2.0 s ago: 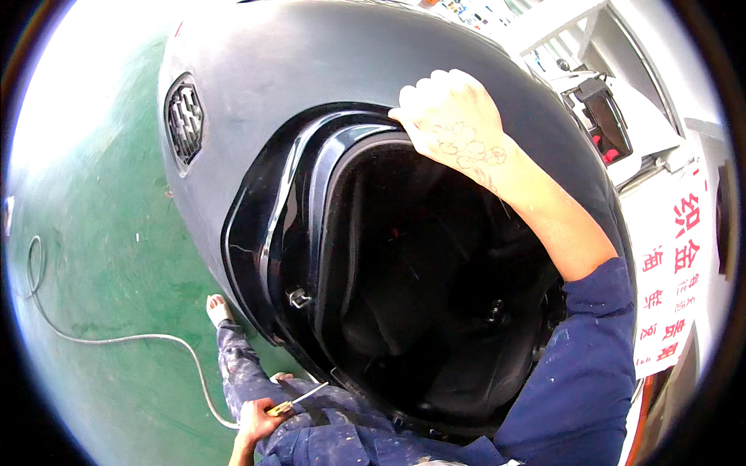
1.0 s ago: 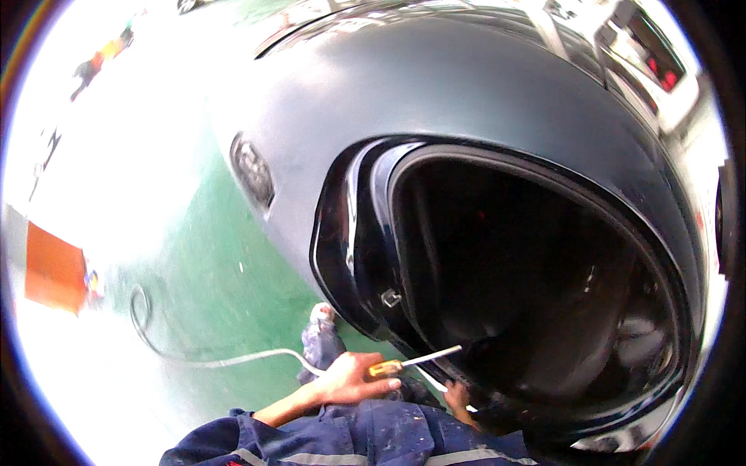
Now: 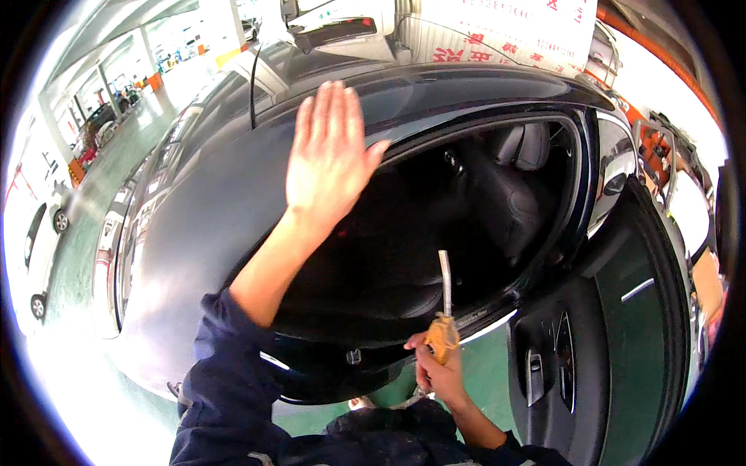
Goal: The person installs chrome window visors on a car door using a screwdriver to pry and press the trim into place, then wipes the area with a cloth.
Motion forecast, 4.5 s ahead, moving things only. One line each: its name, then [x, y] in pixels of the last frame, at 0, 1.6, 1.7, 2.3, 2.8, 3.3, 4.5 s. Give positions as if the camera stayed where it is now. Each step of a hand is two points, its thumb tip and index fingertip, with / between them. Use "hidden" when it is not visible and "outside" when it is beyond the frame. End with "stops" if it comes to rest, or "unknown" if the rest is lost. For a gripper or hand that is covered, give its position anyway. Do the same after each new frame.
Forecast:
yellow air blow gun with hose: [442, 336] [533, 292] [557, 284] [402, 300] [304, 400] [309, 429] [332, 433]
left hand: [379, 142]/[347, 90] [531, 106]/[510, 67] [536, 106]/[516, 66] [152, 310]/[128, 287] [220, 316]/[193, 275] [268, 262]/[269, 213] [253, 360]/[253, 334]
right hand: [417, 346]/[413, 345] [526, 296]/[507, 293] [545, 292]/[521, 286] [377, 349]/[387, 366] [303, 415]/[297, 419] [308, 440]/[300, 444] [331, 445]/[338, 457]

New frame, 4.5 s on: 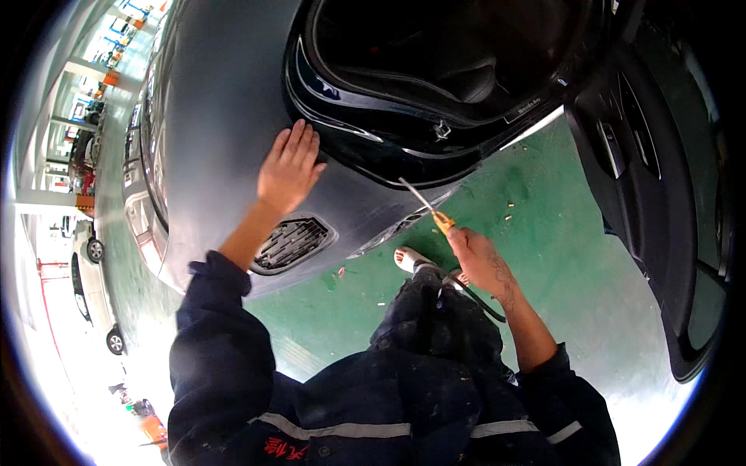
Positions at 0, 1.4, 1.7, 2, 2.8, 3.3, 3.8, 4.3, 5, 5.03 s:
yellow air blow gun with hose: [443, 223] [387, 279] [404, 276] [412, 279] [399, 274] [403, 289] [399, 285] [456, 244] [486, 215] [487, 210]
left hand: [327, 172]/[319, 136] [312, 245]/[311, 217] [320, 250]/[338, 230] [341, 240]/[351, 228] [311, 267]/[332, 260] [328, 252]/[347, 242] [362, 211]/[390, 195] [449, 167]/[469, 156] [460, 181]/[469, 163] [460, 185]/[468, 167]
right hand: [449, 236]/[457, 258] [395, 282]/[399, 305] [409, 283]/[403, 304] [417, 284]/[411, 306] [407, 283]/[399, 295] [406, 296]/[399, 308] [404, 297]/[392, 302] [460, 251]/[443, 261] [493, 220]/[475, 235] [495, 216]/[476, 231]

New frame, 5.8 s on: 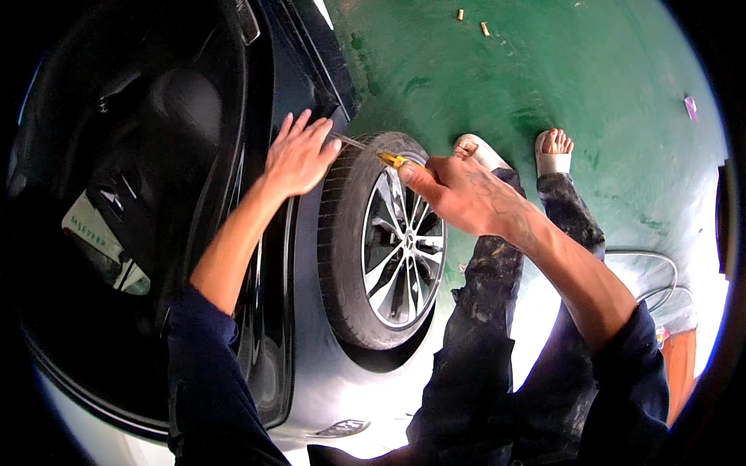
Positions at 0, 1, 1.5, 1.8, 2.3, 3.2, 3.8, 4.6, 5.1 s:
yellow air blow gun with hose: [394, 161] [381, 368] [358, 440] [331, 458] [312, 458] [236, 465] [244, 464] outside [423, 465]
left hand: [336, 147]/[326, 119] [329, 409]/[304, 380] [271, 449]/[242, 437] [308, 428]/[272, 415] [212, 426]/[196, 440] [134, 424]/[129, 431] [154, 434]/[150, 434] [311, 458]/[283, 433] [471, 423]/[449, 393]
right hand: [405, 164]/[443, 202] [389, 390]/[428, 375] [378, 458]/[382, 449] outside outside/[338, 464] outside outside/[264, 465] outside [638, 243]/[651, 216]

